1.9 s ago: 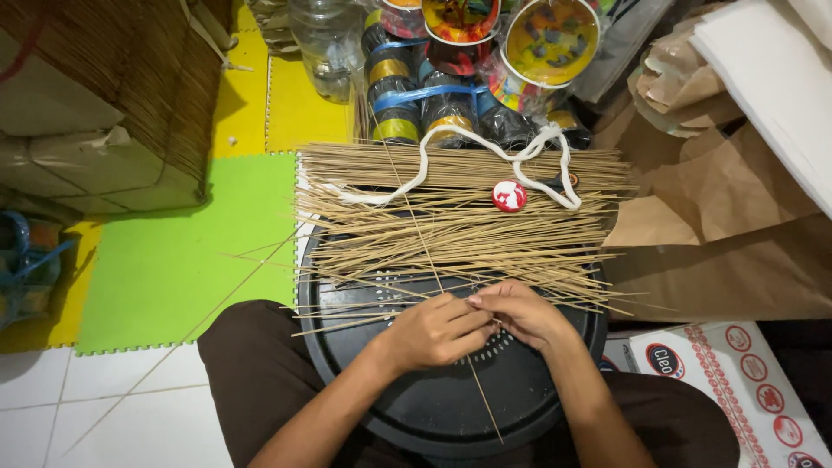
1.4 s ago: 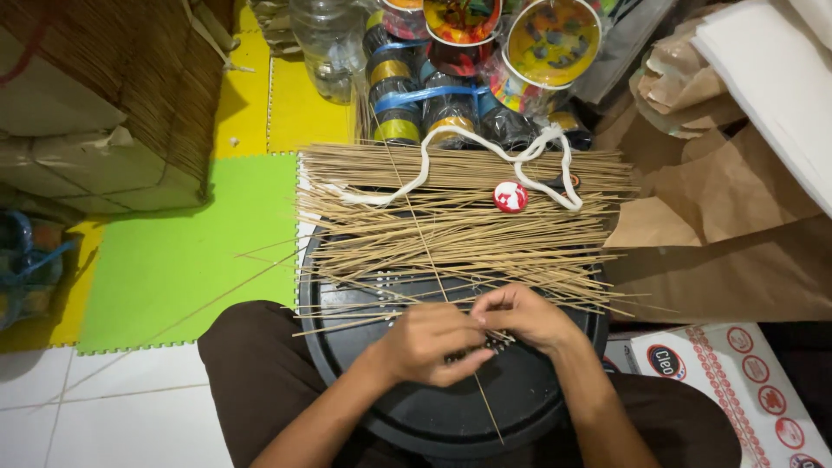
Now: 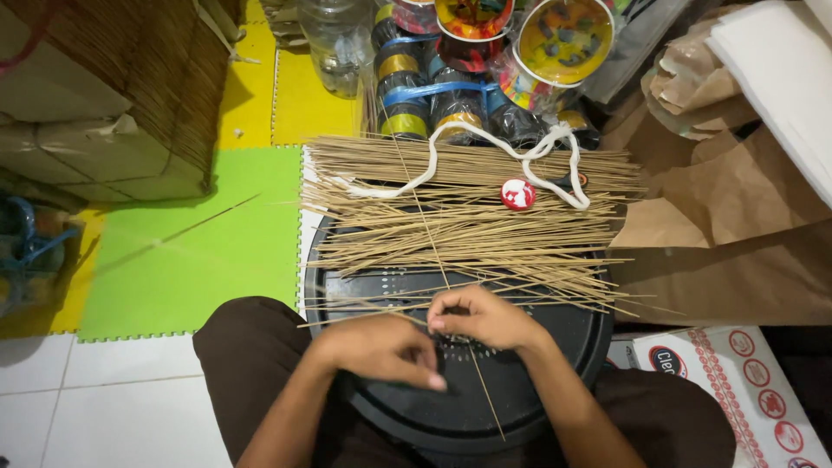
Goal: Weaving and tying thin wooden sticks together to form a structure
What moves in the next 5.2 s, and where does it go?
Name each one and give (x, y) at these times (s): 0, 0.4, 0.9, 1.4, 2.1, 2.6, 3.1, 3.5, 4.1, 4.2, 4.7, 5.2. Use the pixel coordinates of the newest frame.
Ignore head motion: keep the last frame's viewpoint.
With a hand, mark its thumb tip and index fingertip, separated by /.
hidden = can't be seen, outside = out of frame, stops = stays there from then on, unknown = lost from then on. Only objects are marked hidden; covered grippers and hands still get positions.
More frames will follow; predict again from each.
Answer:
crossed bamboo stick kite frame with thread: (293, 279) (286, 257) (255, 257) (310, 199) (410, 224) (433, 255) (435, 258) (429, 259) (453, 265) stops
left hand: (439, 387)/(429, 381) (356, 285)/(369, 308) (314, 278)/(330, 301) (353, 235)/(344, 265) (412, 320)/(406, 338) (415, 348)/(404, 365) (417, 359)/(402, 373) (417, 353)/(403, 367) (430, 368)/(416, 384) (433, 371)/(419, 385) (434, 374)/(420, 388) (434, 376)/(419, 391)
right hand: (431, 325)/(430, 331) (399, 317)/(405, 325) (378, 327)/(371, 321) (428, 321)/(417, 320) (519, 307)/(514, 309) (556, 248)/(547, 244) (563, 234)/(559, 225) (566, 217)/(561, 212) (486, 182)/(485, 181) (484, 182)/(483, 181) (480, 183)/(480, 179) (479, 186)/(478, 181)

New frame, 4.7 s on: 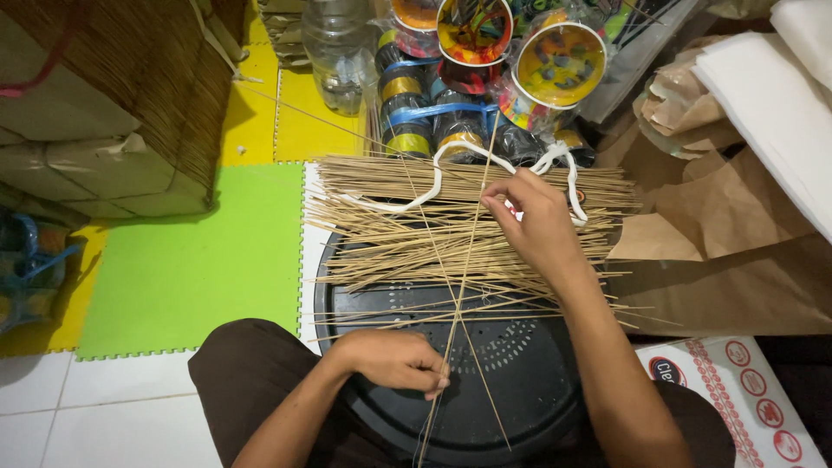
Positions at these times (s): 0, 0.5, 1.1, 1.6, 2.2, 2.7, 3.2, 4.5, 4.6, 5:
crossed bamboo stick kite frame with thread: (463, 283) (461, 284) (460, 283) (460, 290) (457, 292) (454, 291) (439, 289) (401, 249) (408, 248) (417, 255)
left hand: (442, 386)/(428, 400) (441, 388)/(427, 404) (443, 383)/(426, 402) (444, 385)/(427, 402) (446, 387)/(428, 403) (445, 382)/(425, 401) (433, 373)/(416, 391) (413, 352)/(398, 369) (413, 359)/(399, 375) (416, 378)/(398, 391)
right hand: (484, 200)/(484, 197) (483, 203)/(483, 198) (479, 207)/(480, 204) (479, 210)/(480, 206) (473, 212)/(476, 209) (467, 216)/(469, 215) (508, 213)/(512, 214) (567, 200)/(571, 203) (563, 203)/(568, 206) (562, 216)/(564, 217)

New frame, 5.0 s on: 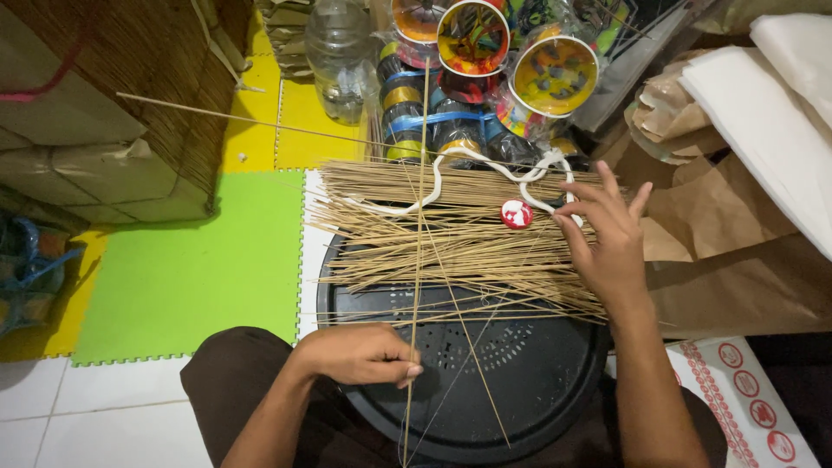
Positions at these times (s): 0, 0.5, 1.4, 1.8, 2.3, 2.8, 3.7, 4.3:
crossed bamboo stick kite frame with thread: (419, 254) (416, 257) (426, 258) (426, 258) (428, 260) (420, 271) (401, 260) (407, 270)
left hand: (418, 373)/(399, 387) (418, 375)/(397, 391) (418, 383)/(397, 396) (416, 386)/(395, 397) (416, 385)/(395, 398) (417, 354)/(404, 366) (438, 302)/(412, 297) (540, 249)/(546, 251)
right hand: (558, 216)/(560, 217) (563, 220)/(561, 225) (559, 232)/(560, 228) (563, 235)/(561, 230) (567, 241)/(566, 237) (561, 241)/(558, 233) (547, 258)/(545, 253) (548, 270)/(546, 267)

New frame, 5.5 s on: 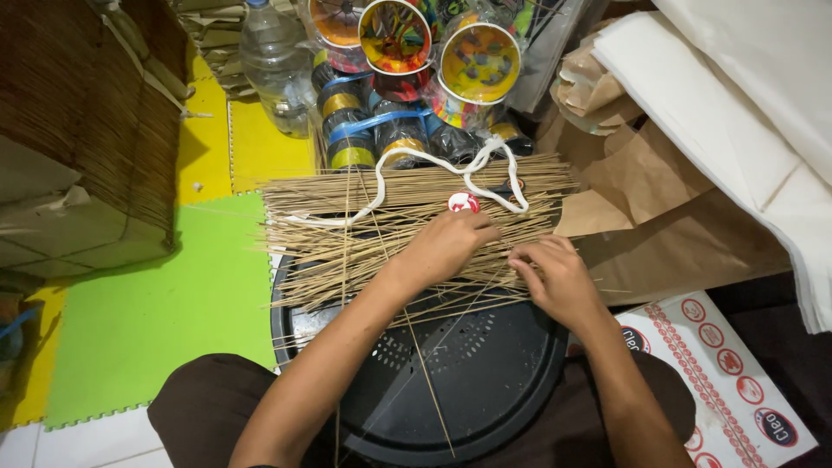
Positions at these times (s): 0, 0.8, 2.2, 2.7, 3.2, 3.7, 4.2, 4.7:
left hand: (484, 235)/(494, 241) (491, 257)/(494, 256) (501, 263)/(502, 262) (505, 262)/(506, 262) (500, 261)/(502, 262) stops

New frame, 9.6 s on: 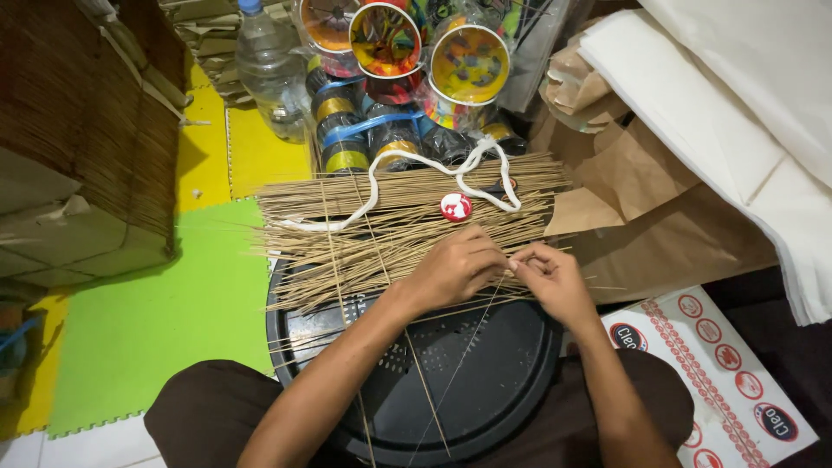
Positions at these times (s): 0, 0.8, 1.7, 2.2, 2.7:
left hand: (500, 270)/(503, 268) (496, 268)/(503, 269) (494, 269)/(497, 268) (495, 261)/(501, 258) (484, 251)/(490, 249)
right hand: (513, 265)/(507, 260) (514, 266)/(509, 260) (514, 268)/(508, 263) (502, 271)/(499, 267) (496, 283)/(496, 281)

